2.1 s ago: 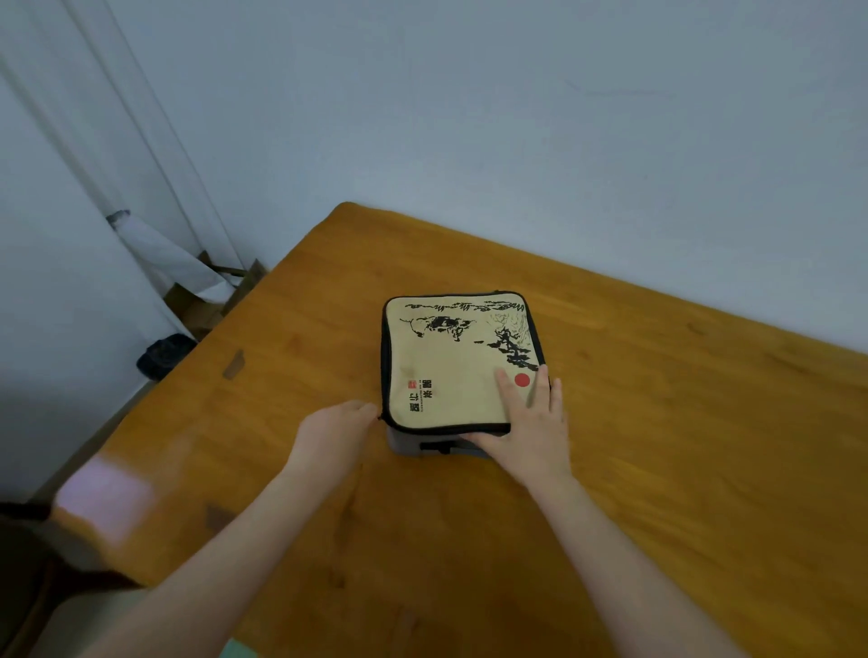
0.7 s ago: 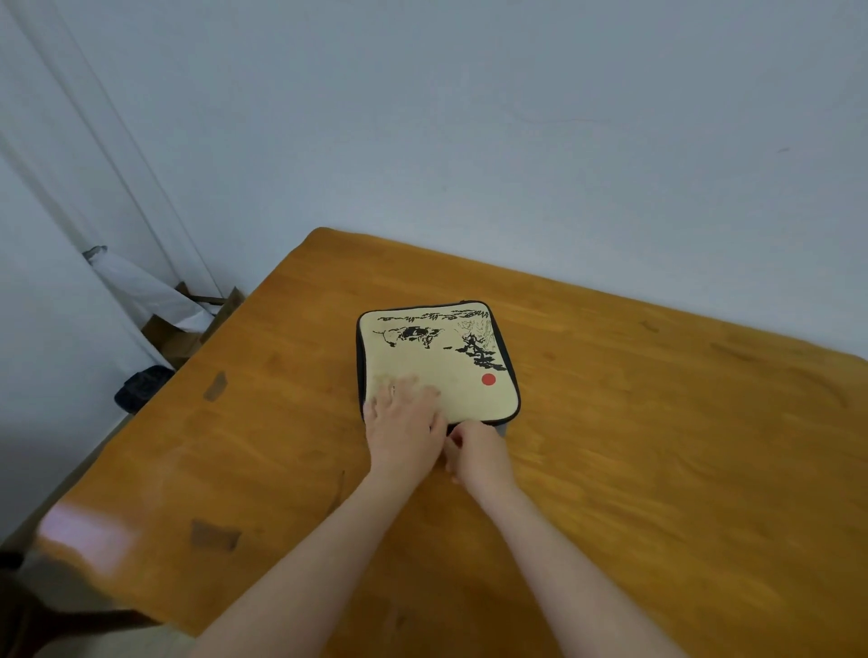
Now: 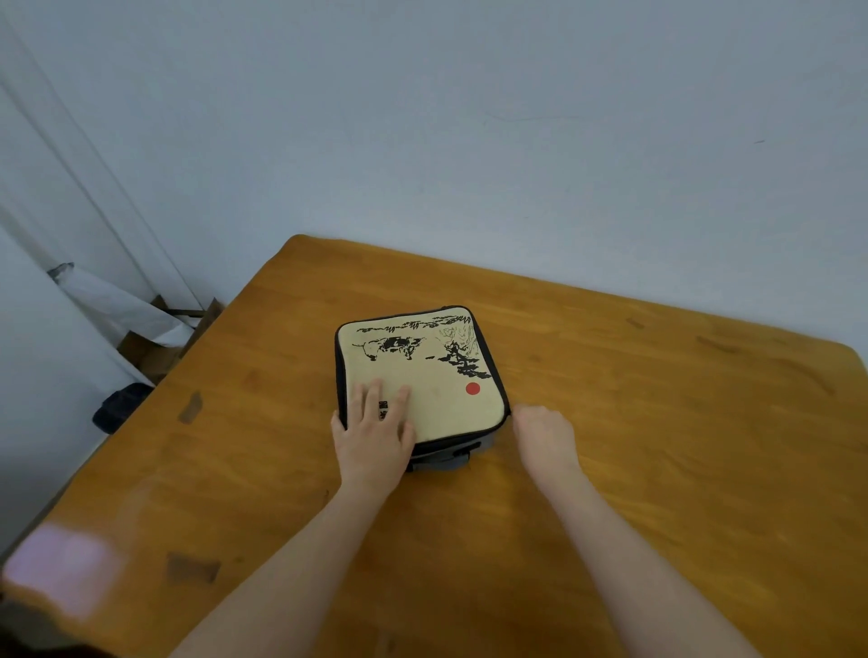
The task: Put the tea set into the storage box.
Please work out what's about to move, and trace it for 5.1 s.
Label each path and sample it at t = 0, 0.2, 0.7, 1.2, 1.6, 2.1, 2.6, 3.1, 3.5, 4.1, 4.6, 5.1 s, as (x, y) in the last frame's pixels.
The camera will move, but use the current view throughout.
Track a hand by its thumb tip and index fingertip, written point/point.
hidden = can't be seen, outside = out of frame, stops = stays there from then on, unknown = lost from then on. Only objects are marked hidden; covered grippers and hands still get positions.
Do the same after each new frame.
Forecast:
grey zippered storage box with beige painted lid: (420, 384) (423, 385) (425, 392) (435, 398) (438, 399) (422, 385) (423, 375) (427, 373) (399, 327) (347, 290) (330, 257) (327, 249)
left hand: (405, 420)/(401, 391) (410, 393)/(400, 380) (433, 374)/(413, 337) (432, 375)/(415, 338) (431, 375)/(415, 339) (429, 377)/(414, 343) (382, 433)/(351, 428) (389, 413)/(353, 398) (332, 334)/(313, 315) (286, 287)/(263, 278) (261, 252)/(246, 257) (255, 241)/(228, 246)
right hand: (542, 429)/(525, 425) (536, 400)/(525, 403) (510, 348)/(508, 355) (472, 295)/(474, 301) (453, 290)/(452, 293) (453, 368)/(465, 335) (483, 405)/(477, 375) (486, 398)/(485, 396) (428, 337)/(434, 324) (346, 302)/(371, 279) (320, 265)/(340, 259) (315, 267)/(332, 251)

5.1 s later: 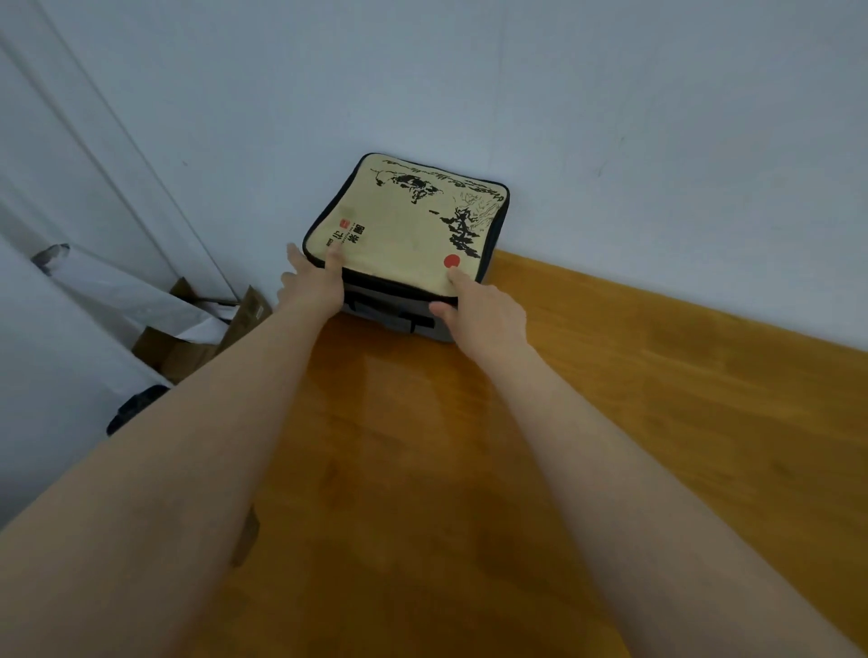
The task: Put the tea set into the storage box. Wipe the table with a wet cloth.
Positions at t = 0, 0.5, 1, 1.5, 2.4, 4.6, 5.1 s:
grey zippered storage box with beige painted lid: (408, 241) (397, 226) (397, 226) (397, 226) (397, 226) hidden hidden
left hand: (331, 243)/(286, 246) (389, 354)/(354, 321) outside/(436, 570) outside outside outside unknown
right hand: (431, 299)/(453, 268) (515, 404)/(508, 334) outside/(637, 594) outside outside outside outside

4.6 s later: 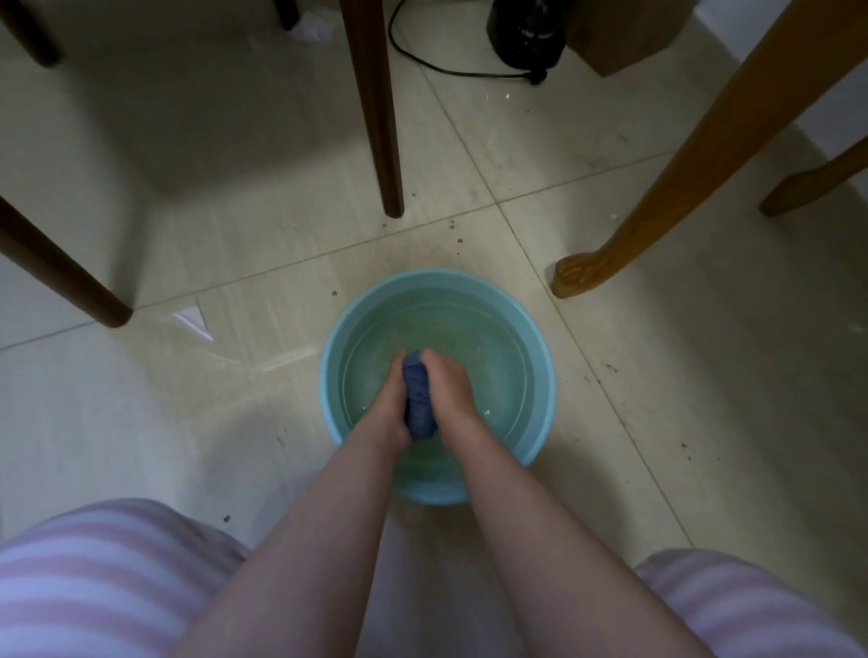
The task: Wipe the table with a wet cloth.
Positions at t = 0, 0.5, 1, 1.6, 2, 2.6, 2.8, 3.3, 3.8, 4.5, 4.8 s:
blue cloth: (418, 395) (441, 360) (446, 391) (456, 340) (461, 306) (430, 385) (423, 397) (460, 380) (452, 321) (469, 366) (468, 366)
right hand: (416, 353)/(410, 374) (431, 354)/(438, 378) (458, 354)/(452, 370) (480, 333)/(474, 327) (454, 357)/(454, 344) (459, 377)/(471, 345) (465, 399)/(467, 379) (466, 388)/(476, 398) (434, 351)/(450, 296) (455, 324)/(488, 335) (457, 329)/(488, 334)

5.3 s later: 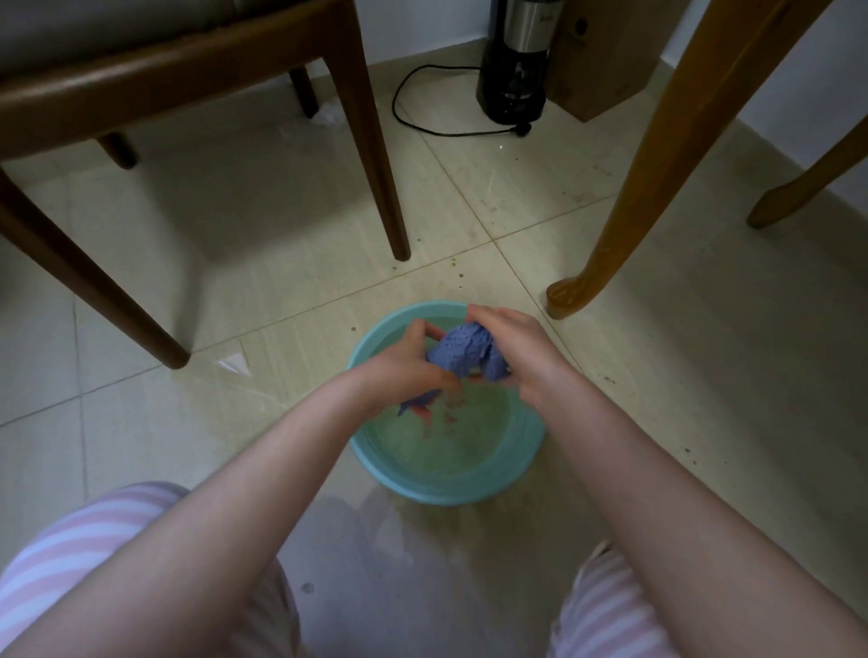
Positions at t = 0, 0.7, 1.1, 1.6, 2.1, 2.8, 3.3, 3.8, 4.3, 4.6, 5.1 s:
blue cloth: (461, 355) (493, 321) (514, 165) hidden hidden hidden hidden hidden hidden hidden outside
left hand: (461, 386)/(448, 345) (459, 318)/(474, 310) (411, 144)/(439, 138) unknown
right hand: (463, 310)/(461, 321) (492, 316)/(506, 310) (585, 166)/(599, 137) unknown

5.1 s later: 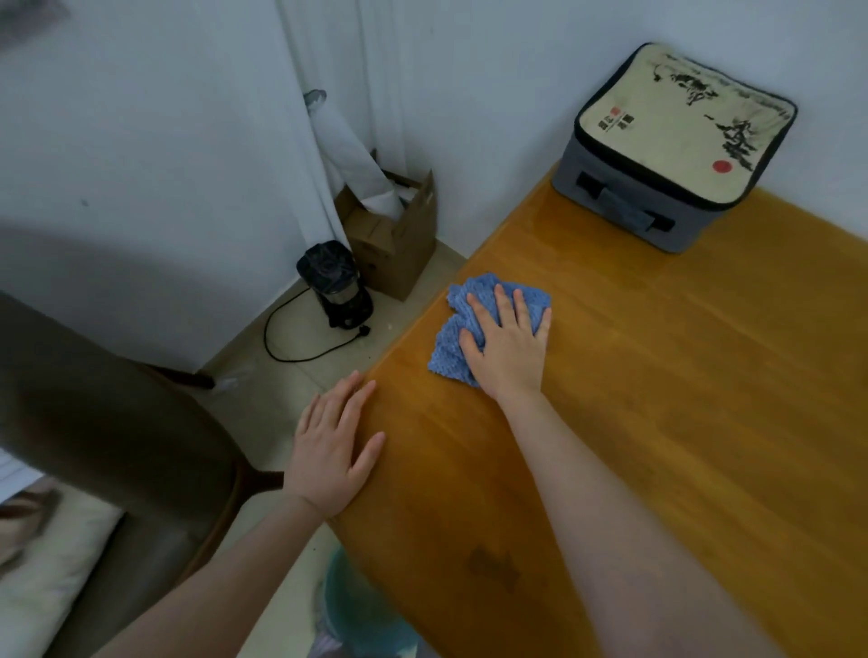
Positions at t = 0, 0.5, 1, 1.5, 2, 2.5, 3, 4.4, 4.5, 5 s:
blue cloth: (488, 330) (417, 416) (413, 503) (533, 583) (556, 617) (446, 463) (406, 498) (663, 469) (669, 438) (672, 462)
left hand: (382, 429)/(373, 382) (372, 428)/(362, 378) (335, 518)/(322, 455) (409, 590)/(409, 517) (369, 586)/(350, 519) (328, 497)/(312, 449) (341, 503)/(323, 455) (542, 504)/(521, 450) (538, 494)/(514, 442) (540, 542)/(520, 488)
right hand: (466, 326)/(476, 291) (378, 429)/(391, 381) (369, 521)/(393, 455) (491, 591)/(518, 526) (507, 622)/(533, 555) (406, 469)/(431, 412) (360, 520)/(369, 461) (630, 472)/(659, 424) (638, 441)/(664, 395) (636, 468)/(662, 416)

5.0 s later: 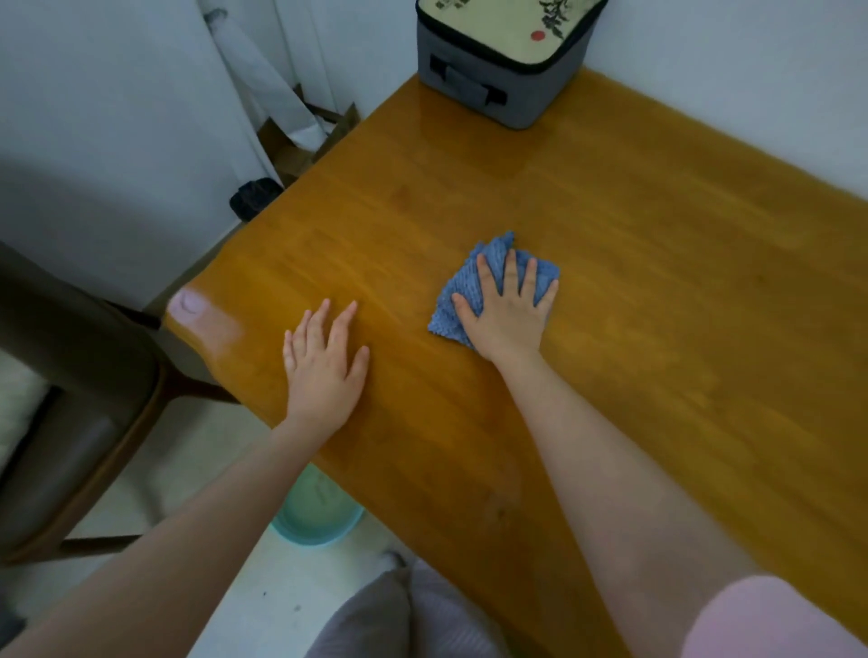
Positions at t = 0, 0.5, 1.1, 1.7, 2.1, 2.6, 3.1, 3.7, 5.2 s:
blue cloth: (491, 290) (454, 420) (473, 499) (502, 426) (495, 363) (471, 250) (519, 190) (512, 305) (478, 455)
left hand: (362, 342)/(349, 302) (369, 404)/(361, 360) (376, 436)/(370, 388) (412, 393)/(403, 347) (423, 328)/(408, 289) (417, 246)/(399, 214) (427, 214)/(417, 178) (434, 293)/(418, 254) (382, 406)/(390, 376)
right hand: (458, 292)/(486, 255) (415, 427)/(451, 375) (432, 505)/(466, 452) (466, 431)/(495, 384) (461, 368)/(484, 321) (441, 255)/(456, 217) (493, 190)/(517, 160) (495, 304)/(516, 270) (446, 467)/(459, 413)

